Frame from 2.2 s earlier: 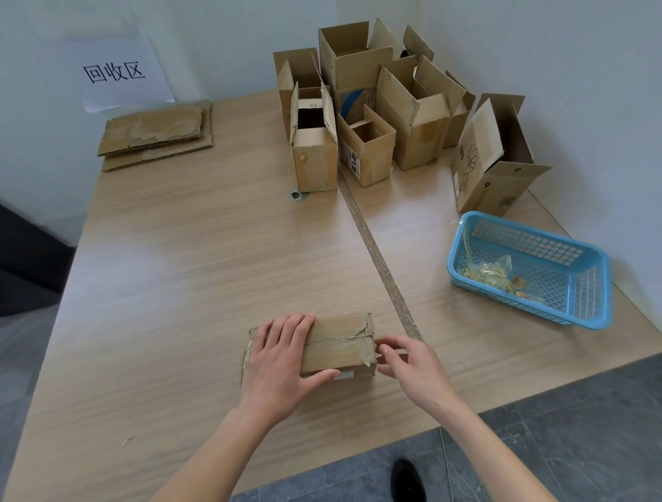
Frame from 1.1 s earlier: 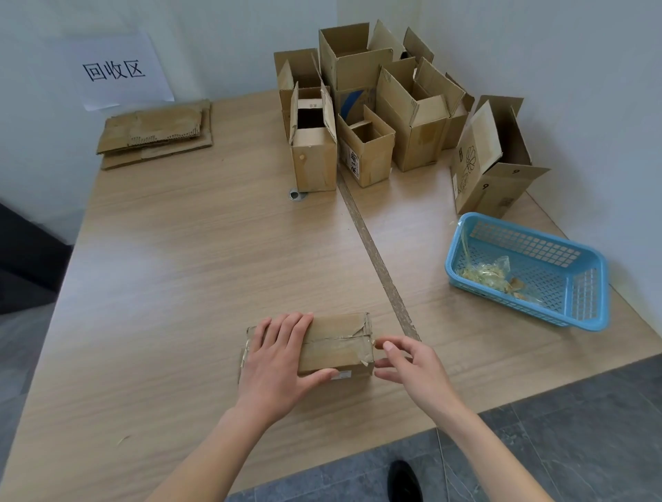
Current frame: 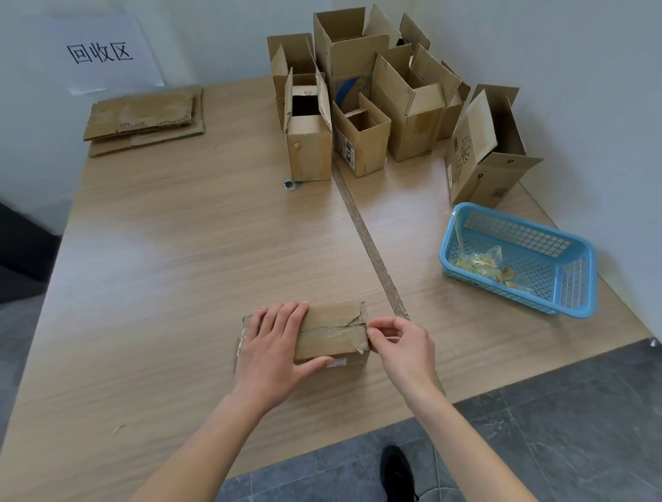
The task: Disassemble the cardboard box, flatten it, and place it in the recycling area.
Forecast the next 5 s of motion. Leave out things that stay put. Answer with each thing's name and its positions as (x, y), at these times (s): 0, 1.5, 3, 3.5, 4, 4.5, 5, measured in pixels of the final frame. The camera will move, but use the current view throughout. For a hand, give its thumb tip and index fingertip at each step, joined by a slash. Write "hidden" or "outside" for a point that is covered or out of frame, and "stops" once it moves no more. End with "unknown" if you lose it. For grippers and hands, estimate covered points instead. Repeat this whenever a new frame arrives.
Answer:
small oblong cardboard box: (304, 336) (302, 336) (298, 333) (303, 299) (313, 294) (344, 298) (351, 300)
strip of clear packing tape: (331, 328) (325, 329) (317, 324) (301, 282) (311, 277) (346, 277) (353, 278)
left hand: (331, 355)/(304, 306) (329, 355)/(302, 303) (321, 344)/(293, 283) (308, 312)/(280, 287) (318, 306)/(286, 279) (330, 308)/(325, 288) (333, 308)/(334, 292)
right hand: (370, 328)/(369, 327) (367, 337)/(368, 327) (341, 321)/(343, 323) (341, 311)/(327, 307) (341, 276)/(339, 278) (370, 232)/(367, 233) (386, 221)/(381, 217)

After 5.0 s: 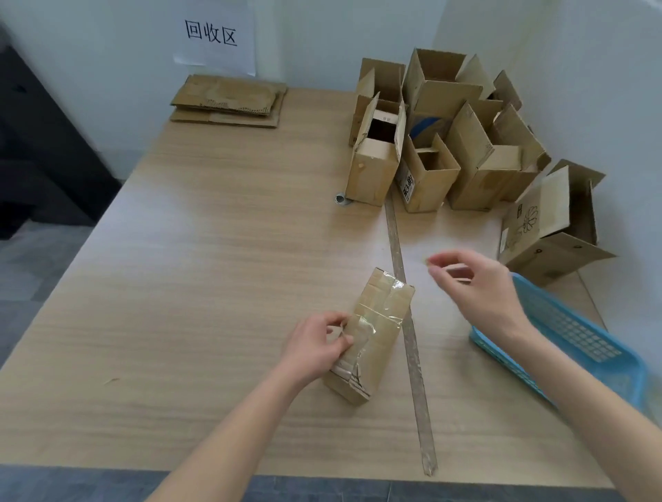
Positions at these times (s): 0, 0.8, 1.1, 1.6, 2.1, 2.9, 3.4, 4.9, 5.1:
strip of clear packing tape: (380, 314) (377, 310) (380, 315) (388, 323) (381, 320) (385, 315) (395, 325) stops
left hand: (350, 337)/(356, 321) (353, 332)/(358, 318) (344, 321)/(348, 315) (351, 330)/(349, 311) stops
right hand: (434, 269)/(430, 263) (389, 306)/(387, 305) (385, 318)/(384, 303) (411, 315)/(382, 315) (388, 336)/(389, 336) (395, 321)/(396, 322) (420, 329)/(417, 325) (438, 307)/(436, 298) (421, 329)/(406, 315)

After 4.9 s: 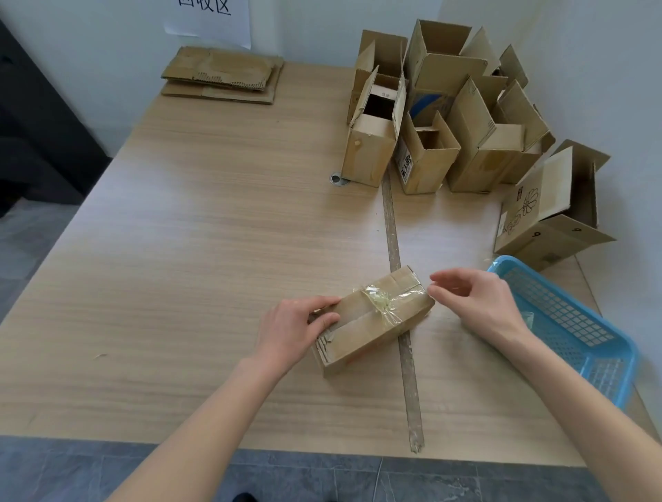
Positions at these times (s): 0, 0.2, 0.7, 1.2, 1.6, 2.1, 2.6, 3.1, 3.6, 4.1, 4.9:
strip of clear packing tape: (388, 303) (384, 304) (378, 295) (375, 289) (378, 294) (372, 290) (385, 301) (385, 296) (383, 297) (384, 295) (389, 299)
left hand: (339, 312)/(339, 297) (340, 314)/(341, 297) (369, 365)/(355, 302) (349, 345)/(357, 287) (344, 342)/(356, 284) (344, 339)/(358, 283) stops
right hand: (430, 289)/(428, 280) (411, 311)/(396, 296) (389, 326)/(384, 326) (382, 330)/(381, 326) (388, 323)/(386, 318) (382, 325)/(380, 321) (375, 330)/(383, 296) (384, 330)/(385, 318) (372, 335)/(398, 311) (381, 338)/(397, 314) (387, 336)/(408, 315)

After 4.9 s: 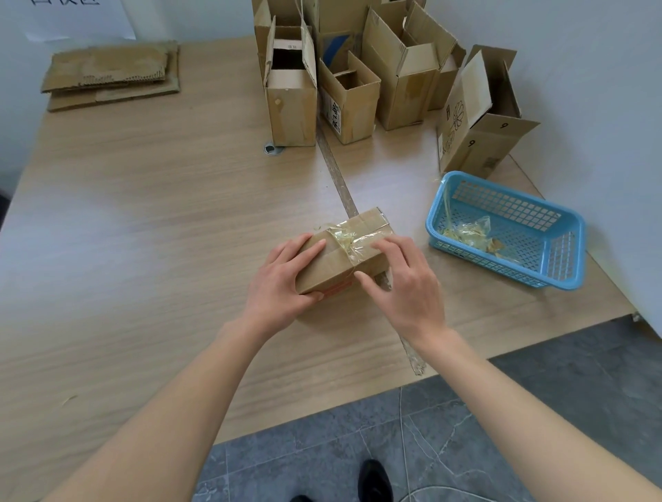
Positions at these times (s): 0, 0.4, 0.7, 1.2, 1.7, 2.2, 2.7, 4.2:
strip of clear packing tape: (351, 238) (352, 240) (351, 237) (352, 239) (352, 239) (351, 239) (350, 236) (356, 252)
right hand: (360, 274)/(373, 248) (357, 270)/(360, 273) (356, 270)/(356, 275) (365, 277)/(370, 280) (349, 276)/(356, 280) (354, 276)/(355, 279) (355, 275)/(359, 279) (388, 282)/(393, 280)

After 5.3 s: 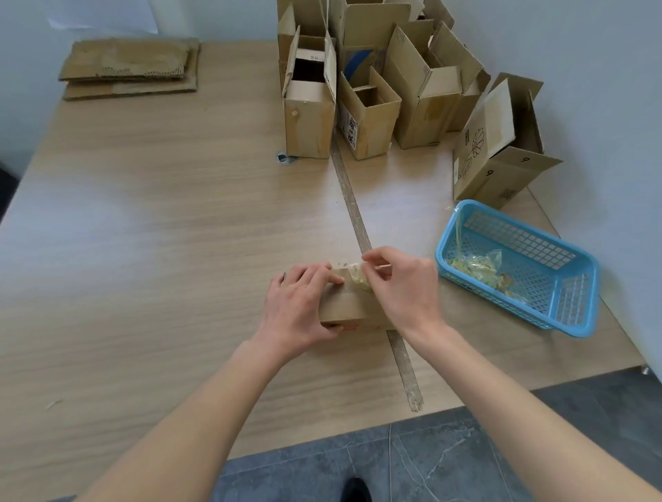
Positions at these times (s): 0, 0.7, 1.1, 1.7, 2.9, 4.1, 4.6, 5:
small oblong cardboard box: (355, 298) (355, 298) (355, 298) (355, 297) (366, 318) (365, 323) (364, 322) (361, 312)
strip of clear packing tape: (360, 275) (372, 269) (381, 260) (388, 265) (399, 287) (409, 293) (401, 285) (417, 288)
left hand: (341, 335)/(337, 280) (347, 331)/(338, 279) (350, 327)/(340, 280) (352, 328)/(338, 283) (383, 344)/(346, 282) (386, 340)/(344, 298) (385, 339)/(344, 297) (382, 322)/(340, 288)
right hand: (365, 266)/(363, 260) (378, 262)/(376, 260) (388, 244)/(387, 243) (376, 273)/(388, 256) (396, 282)/(400, 291) (424, 274)/(426, 255) (382, 283)/(384, 290) (421, 275)/(420, 281)

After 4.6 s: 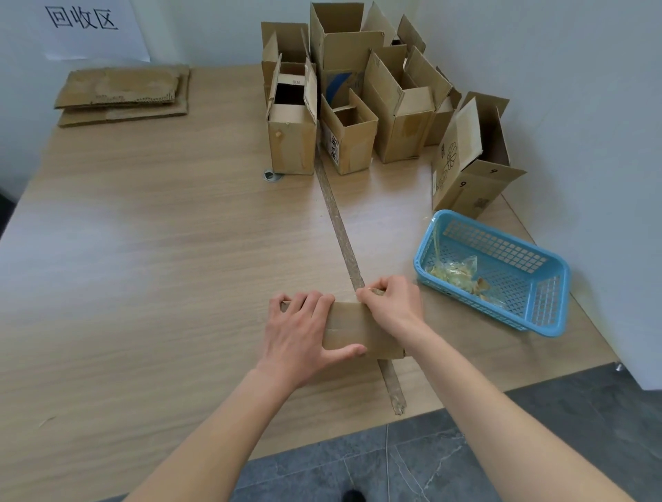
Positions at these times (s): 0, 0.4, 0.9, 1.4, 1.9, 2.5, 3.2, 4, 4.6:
small oblong cardboard box: (344, 329) (342, 319) (339, 318) (340, 320) (342, 317) (342, 316) (341, 318) (339, 318) (335, 325)
strip of clear packing tape: (379, 293) (392, 295) (391, 312) (449, 276) (473, 265) (452, 280) (457, 290) (465, 284) (465, 284)
left hand: (364, 345)/(326, 306) (360, 328)/(322, 297) (361, 328)/(324, 296) (362, 330)/(327, 295) (362, 328)/(327, 297) (363, 325)/(327, 297) (363, 327)/(327, 296) (362, 326)/(327, 297) (325, 301)/(319, 275)
right hand: (362, 291)/(364, 298) (396, 282)/(396, 288) (385, 341)/(385, 315) (466, 270)/(465, 267) (490, 260)/(491, 262) (460, 279)/(460, 282) (473, 287)/(455, 273) (486, 271)/(476, 267) (367, 346)/(362, 309)

